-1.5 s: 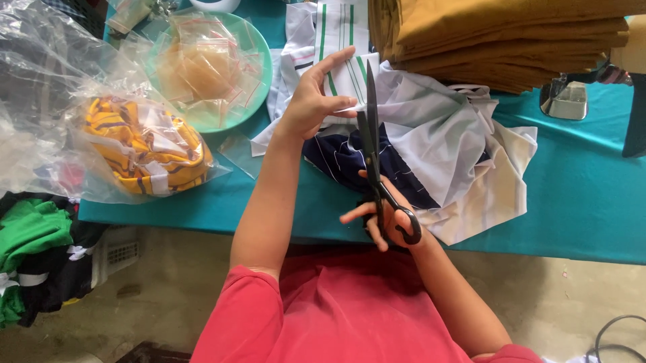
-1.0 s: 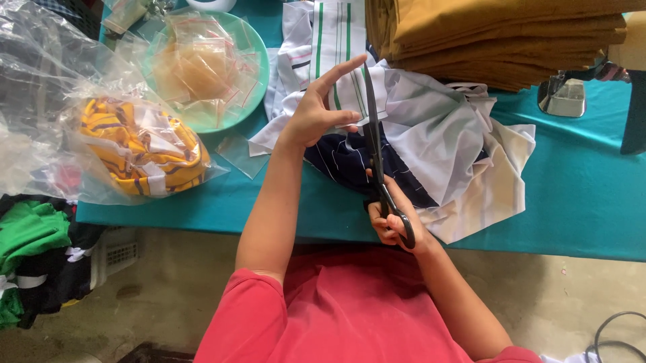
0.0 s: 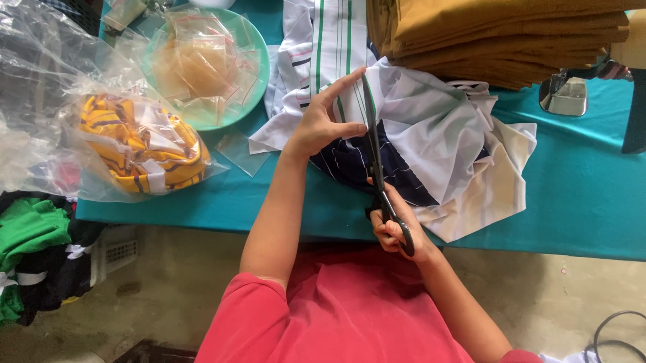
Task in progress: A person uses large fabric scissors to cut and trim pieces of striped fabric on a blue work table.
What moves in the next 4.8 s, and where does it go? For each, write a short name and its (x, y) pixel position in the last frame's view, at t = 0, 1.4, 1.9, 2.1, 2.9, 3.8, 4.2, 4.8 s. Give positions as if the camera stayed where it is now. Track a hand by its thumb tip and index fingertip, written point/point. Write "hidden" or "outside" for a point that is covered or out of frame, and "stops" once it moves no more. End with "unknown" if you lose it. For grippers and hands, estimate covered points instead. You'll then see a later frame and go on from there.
large black fabric scissors: (376, 167) (373, 171) (374, 165) (374, 166) (421, 132) (383, 62) (387, 73) (392, 62)
white fabric strip with green stripes: (338, 56) (338, 60) (338, 59) (339, 61) (338, 55) (340, 70) (339, 75) (355, 59)
left hand: (370, 130)/(360, 64) (365, 127)/(358, 69) (368, 134)/(358, 61) (371, 135)/(359, 62) (340, 87)/(342, 64) (308, 33)/(308, 38) (332, 18)/(330, 22) (351, 94)/(338, 108)
right hand: (388, 226)/(367, 180) (377, 222)/(368, 183) (377, 217)/(366, 177) (372, 215)/(366, 178) (400, 188)/(417, 134) (390, 114)/(385, 62) (388, 123)/(389, 73) (387, 115)/(399, 65)

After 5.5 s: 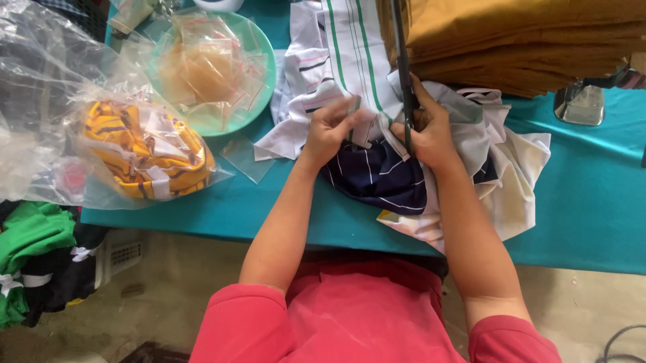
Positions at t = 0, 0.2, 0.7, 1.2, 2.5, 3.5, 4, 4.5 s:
large black fabric scissors: (404, 73) (403, 76) (400, 80) (398, 74) (436, 115) (404, 198) (389, 185) (388, 186)
left hand: (361, 115)/(360, 98) (359, 124)/(377, 116) (364, 121)/(378, 111) (361, 122)/(375, 104) (369, 127)/(378, 111) (377, 131)/(369, 77) (371, 146)/(362, 74) (373, 150)/(366, 79)
right hand: (391, 125)/(409, 74) (389, 123)/(408, 75) (387, 124)/(407, 79) (388, 123)/(408, 76) (431, 208)/(419, 123) (438, 258)/(404, 211) (401, 244)/(387, 193) (385, 237)/(387, 196)

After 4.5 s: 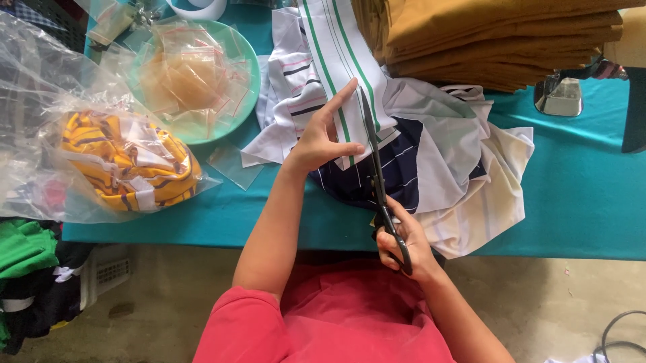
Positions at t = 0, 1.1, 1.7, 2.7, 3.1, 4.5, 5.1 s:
large black fabric scissors: (378, 185) (374, 182) (374, 180) (373, 183) (371, 183) (369, 175) (365, 181)
white fabric strip with green stripes: (341, 69) (341, 70) (343, 72) (342, 79) (342, 81) (344, 87) (338, 85)
left hand: (361, 149)/(350, 78) (364, 135)/(351, 75) (364, 143)/(352, 76) (361, 142)/(348, 74) (363, 144)/(350, 77) (368, 142)/(348, 76) (345, 109)/(347, 82)
right hand: (378, 236)/(378, 195) (378, 237)/(375, 191) (372, 234)/(375, 195) (375, 239)/(371, 194) (366, 234)/(369, 196) (360, 227)/(359, 198) (368, 237)/(360, 203)

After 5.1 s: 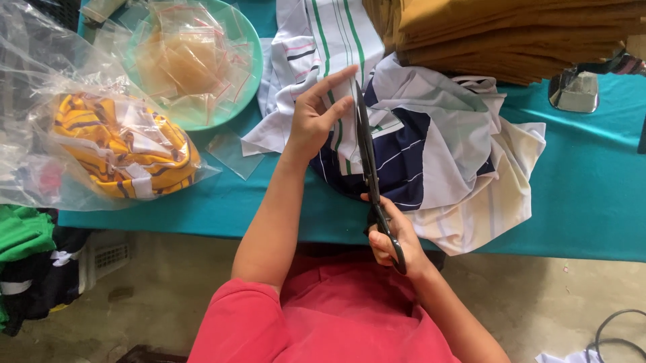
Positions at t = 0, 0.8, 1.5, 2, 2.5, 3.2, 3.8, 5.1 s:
large black fabric scissors: (369, 175) (373, 172) (374, 169) (374, 170) (443, 145) (397, 55) (408, 48) (399, 53)
white fabric strip with green stripes: (345, 73) (354, 85) (355, 88) (355, 89) (336, 88) (361, 78) (370, 79) (365, 92)
left hand: (351, 99)/(355, 70) (367, 133)/(354, 66) (372, 136)/(355, 66) (370, 135)/(354, 68) (336, 94)/(349, 74) (352, 95)/(373, 66) (359, 98)/(376, 72) (363, 89)/(372, 81)
right hand: (370, 233)/(363, 197) (371, 230)/(364, 192) (365, 226)/(365, 192) (364, 222)/(364, 192) (433, 210)/(458, 141) (368, 104)/(400, 53) (375, 106)/(410, 57) (375, 108)/(403, 52)

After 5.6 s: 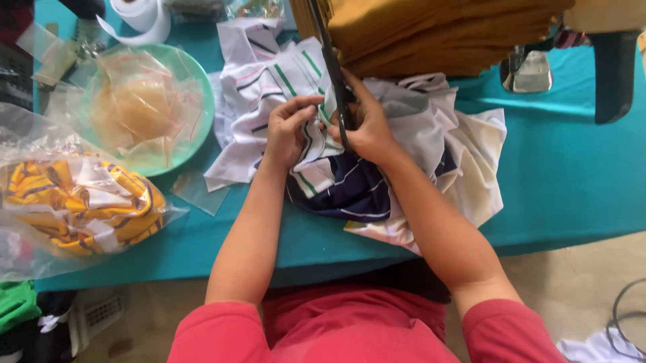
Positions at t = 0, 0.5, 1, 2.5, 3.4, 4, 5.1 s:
large black fabric scissors: (333, 69) (332, 67) (332, 63) (350, 46) (367, 181) (340, 180) (333, 173)
left hand: (315, 109)/(321, 100) (316, 108)/(322, 100) (319, 107)/(321, 97) (329, 146)/(333, 102) (304, 115)/(298, 85) (311, 133)/(298, 81) (315, 137)/(300, 82)
right hand: (326, 128)/(339, 68) (327, 125)/(337, 66) (328, 128)/(340, 71) (355, 116)/(358, 41) (398, 249)/(377, 205) (358, 240)/(348, 198) (341, 236)/(338, 196)

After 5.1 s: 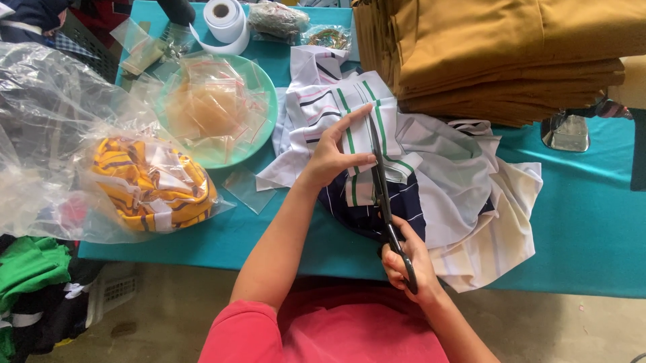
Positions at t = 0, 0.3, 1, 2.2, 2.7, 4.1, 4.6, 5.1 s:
left hand: (376, 159)/(370, 109) (377, 161)/(372, 110) (368, 136)/(369, 111) (374, 162)/(360, 98) (378, 164)/(362, 97) (369, 155)/(353, 92) (372, 157)/(354, 92) (362, 137)/(358, 103)
right hand: (384, 252)/(381, 216) (379, 250)/(378, 217) (375, 251)/(376, 219) (380, 246)/(374, 214) (375, 241)/(373, 212) (372, 249)/(370, 216) (369, 246)/(371, 215) (369, 251)/(369, 220)

